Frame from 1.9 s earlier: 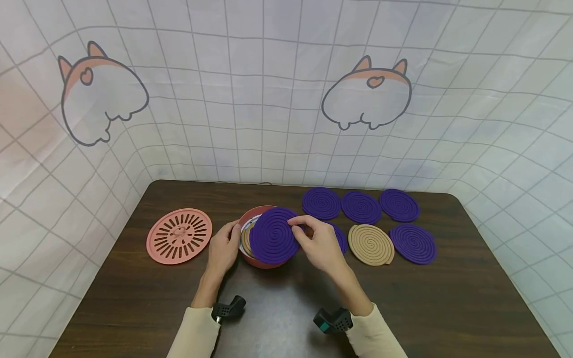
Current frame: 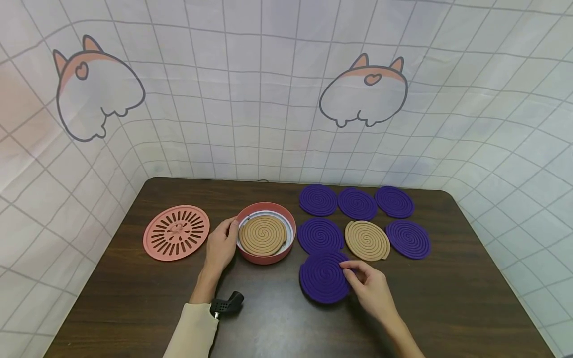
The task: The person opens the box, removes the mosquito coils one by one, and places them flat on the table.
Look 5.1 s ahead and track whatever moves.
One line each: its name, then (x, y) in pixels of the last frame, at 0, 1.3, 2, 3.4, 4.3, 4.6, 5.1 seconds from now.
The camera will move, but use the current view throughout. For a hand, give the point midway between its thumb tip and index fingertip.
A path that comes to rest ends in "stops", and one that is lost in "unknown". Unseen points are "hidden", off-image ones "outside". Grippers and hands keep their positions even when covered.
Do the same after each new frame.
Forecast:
right hand: (339, 265) (346, 271) (344, 256) (296, 221) (274, 217) (273, 218) (271, 221)

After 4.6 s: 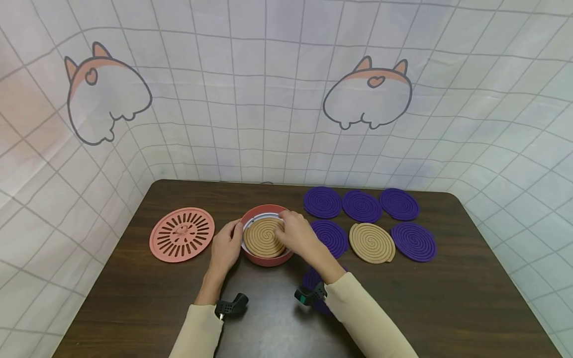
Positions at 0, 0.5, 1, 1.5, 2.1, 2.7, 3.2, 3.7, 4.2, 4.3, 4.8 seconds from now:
tan mosquito coil: (267, 238) (267, 238) (265, 237) (263, 237) (264, 236) (268, 230) (287, 231) (305, 235) (327, 245) (333, 248) (359, 260)
right hand: (277, 220) (275, 223) (273, 223) (275, 219) (273, 224) (278, 219) (298, 221) (317, 226) (338, 236) (344, 239) (368, 251)

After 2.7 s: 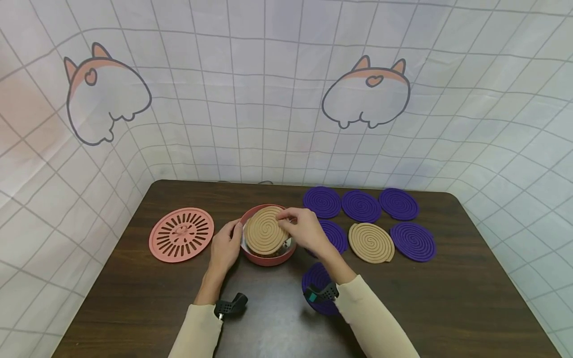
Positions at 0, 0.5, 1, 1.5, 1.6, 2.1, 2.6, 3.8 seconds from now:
tan mosquito coil: (268, 230) (286, 230) (304, 234) (327, 244) (332, 247) (358, 260) (376, 272) (382, 286)
right hand: (277, 219) (297, 220) (316, 225) (337, 235) (343, 238) (367, 250) (385, 262) (401, 277)

